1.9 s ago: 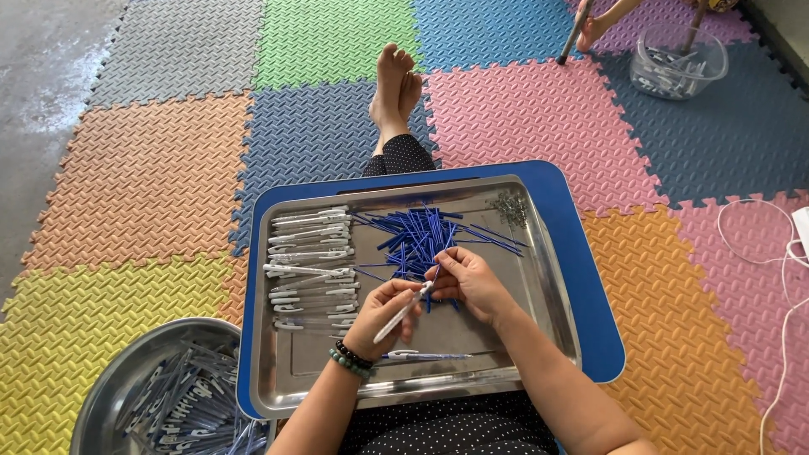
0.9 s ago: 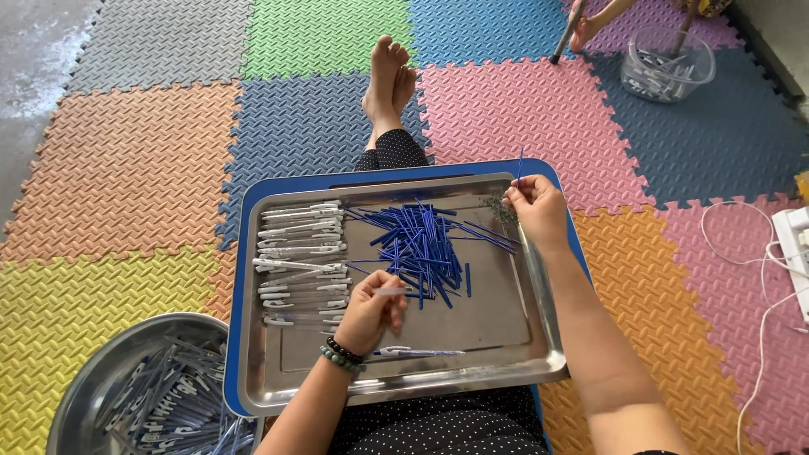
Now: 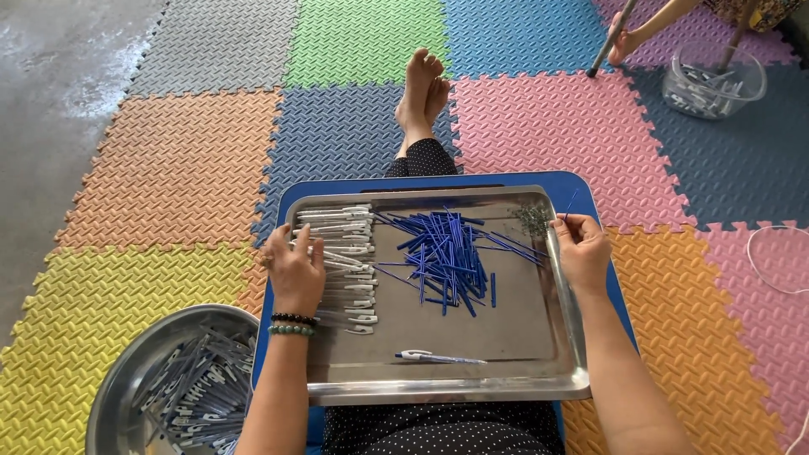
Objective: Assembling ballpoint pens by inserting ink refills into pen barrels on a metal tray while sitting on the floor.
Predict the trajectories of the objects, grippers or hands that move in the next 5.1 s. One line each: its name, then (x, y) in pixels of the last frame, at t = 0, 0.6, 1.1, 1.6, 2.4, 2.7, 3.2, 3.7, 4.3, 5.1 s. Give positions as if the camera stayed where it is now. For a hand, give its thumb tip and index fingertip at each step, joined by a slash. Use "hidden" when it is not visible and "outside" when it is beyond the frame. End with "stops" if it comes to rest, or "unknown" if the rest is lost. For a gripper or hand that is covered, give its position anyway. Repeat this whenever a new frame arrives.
blue ink refill: (568, 211) (568, 211) (530, 219) (467, 256) (461, 276) (460, 280) (454, 287) hidden hidden hidden
white and clear pen barrel: (439, 358) (439, 358) (440, 360) (437, 298) (424, 302) (425, 298) (425, 300) (422, 300) (437, 331) (428, 334)
left hand: (320, 236)/(310, 224) (358, 263)/(327, 232) (430, 370)/(429, 360) (430, 305)/(438, 290) (413, 285)/(419, 266) (423, 297)/(419, 264) (426, 298)/(416, 266) (421, 293)/(416, 261) (440, 328)/(446, 295) (430, 323)/(437, 289)
right hand: (556, 218)/(559, 217) (558, 219)/(559, 218) (515, 239)/(511, 238) (461, 266)/(453, 263) (428, 286)/(432, 280) (430, 289)/(436, 284) (426, 293)/(431, 287) (446, 291)/(452, 246) (458, 262)/(451, 271) (446, 280)/(442, 285)

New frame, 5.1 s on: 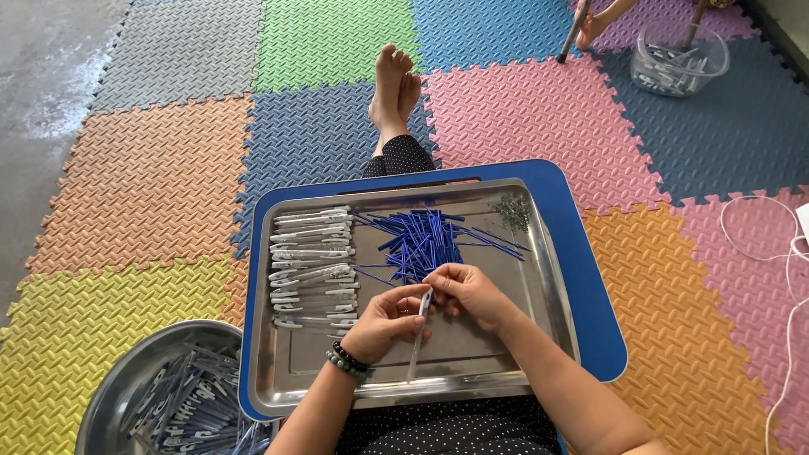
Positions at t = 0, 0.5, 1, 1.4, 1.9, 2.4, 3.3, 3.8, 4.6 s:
white and clear pen barrel: (420, 331) (405, 330) (386, 310) (396, 320) (368, 297) (315, 311) stops
blue ink refill: (436, 272) (434, 268) (443, 262) (542, 196) (571, 199) (575, 205) (572, 199) (578, 210) (571, 212)
bunch of ballpoint pens: hidden hidden hidden hidden hidden hidden (235, 403) (212, 403) (159, 404)
left hand: (420, 321)/(425, 286) (410, 310)/(420, 286) (392, 293)/(408, 288) (404, 299)/(414, 290) (355, 287)/(349, 272) (239, 299)/(233, 294) (259, 441)/(244, 418) unknown
right hand: (432, 276)/(429, 281) (437, 271)/(425, 272) (447, 257)/(440, 263) (538, 192)/(536, 197) (562, 197)/(557, 202) (561, 206)/(561, 208) (556, 198)/(559, 202) (566, 211)/(562, 218) (560, 215)/(558, 218)

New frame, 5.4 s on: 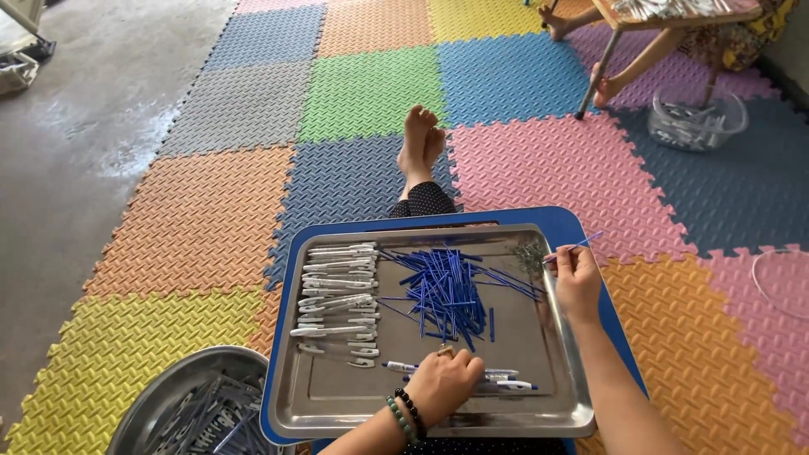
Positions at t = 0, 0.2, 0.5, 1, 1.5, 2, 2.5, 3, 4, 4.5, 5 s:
blue ink refill: (571, 248) (571, 247) (570, 246) (570, 245) (571, 247) (562, 248) (477, 281) (462, 298) (455, 308) hidden hidden
bunch of ballpoint pens: (470, 378) (469, 381) (467, 379) (458, 389) stops
white and clear pen barrel: hidden hidden hidden (419, 358) (416, 361) (413, 318) (432, 321) (433, 327) (428, 323) (436, 347) (437, 369)
left hand: (472, 374)/(470, 370) (481, 393)/(476, 362) (471, 410)/(474, 355) (398, 356)/(403, 340) (407, 360)/(402, 354) (405, 299)/(413, 287) (423, 307)/(418, 281) (426, 321)/(421, 293) (425, 321)/(415, 290) (433, 336)/(432, 306) (441, 360)/(451, 329)
right hand: (562, 250)/(558, 253) (559, 251)/(555, 254) (559, 250)/(555, 253) (559, 252)/(556, 254) (559, 251)/(556, 253) (554, 248)/(549, 248) (454, 294)/(457, 289) (439, 310)/(442, 306) (434, 309)/(435, 286) (444, 300)/(441, 291) (493, 266)/(480, 271)

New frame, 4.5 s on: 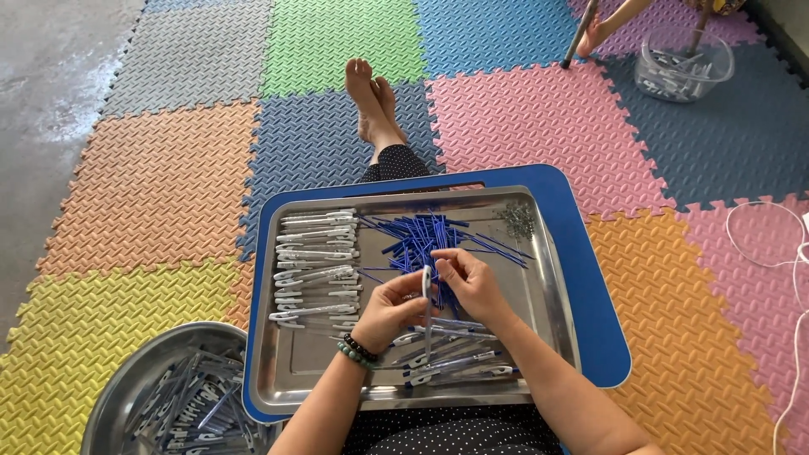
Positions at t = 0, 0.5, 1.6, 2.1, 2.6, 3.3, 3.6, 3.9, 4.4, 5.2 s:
white and clear pen barrel: (427, 311) (431, 333) (403, 317) (401, 316) (410, 311) (424, 292) (325, 259) (313, 270) (303, 264) (303, 264)
blue ink refill: hidden (464, 257) (444, 267) (444, 265) (545, 203) (564, 207) (568, 210) (567, 211) (567, 205) (503, 222)
white and clear pen barrel: hidden hidden hidden hidden hidden hidden hidden hidden (450, 330) (431, 284)
left hand: (424, 300)/(422, 270) (432, 324)/(442, 292) (406, 297)/(416, 285) (405, 295)/(415, 285) (408, 291)/(416, 283) (410, 275)/(409, 267) (316, 252)/(305, 249) (297, 266)/(282, 262) (429, 340)/(430, 327) (414, 267)/(420, 255)
right hand: (435, 264)/(432, 254) (486, 227)/(473, 233) (460, 252)/(446, 254) (451, 258)/(442, 258) (538, 199)/(539, 202) (567, 202)/(565, 203) (566, 205)/(566, 206) (565, 206)/(564, 207) (561, 203)/(559, 205) (500, 222)/(499, 220)

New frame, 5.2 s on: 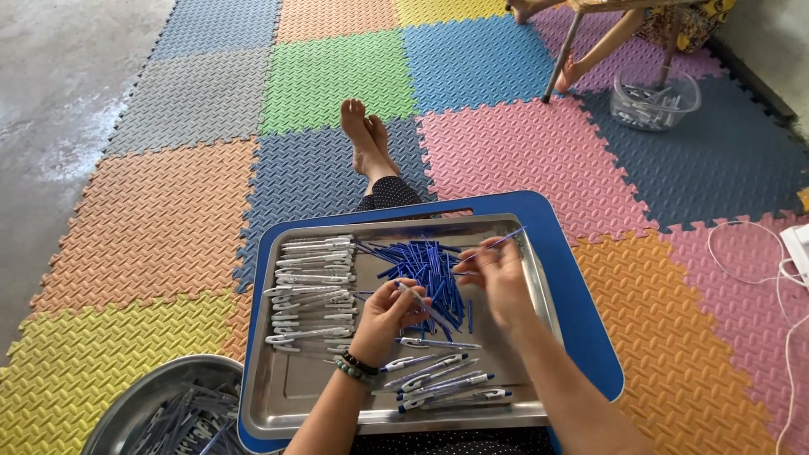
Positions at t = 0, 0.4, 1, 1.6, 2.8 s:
blue ink refill: (492, 246) (457, 270) (448, 289) (443, 296) hidden
white and clear pen barrel: (426, 307) (410, 306) (418, 316) (419, 318) (424, 361)
left hand: (409, 291)/(414, 280) (400, 297)/(401, 279) (410, 310)/(408, 286) (416, 316)/(407, 288) (428, 351)/(439, 319)
right hand: (489, 247)/(488, 245) (432, 285)/(434, 282) (422, 301)/(424, 298) (419, 303)/(420, 301) (471, 256)/(461, 262)

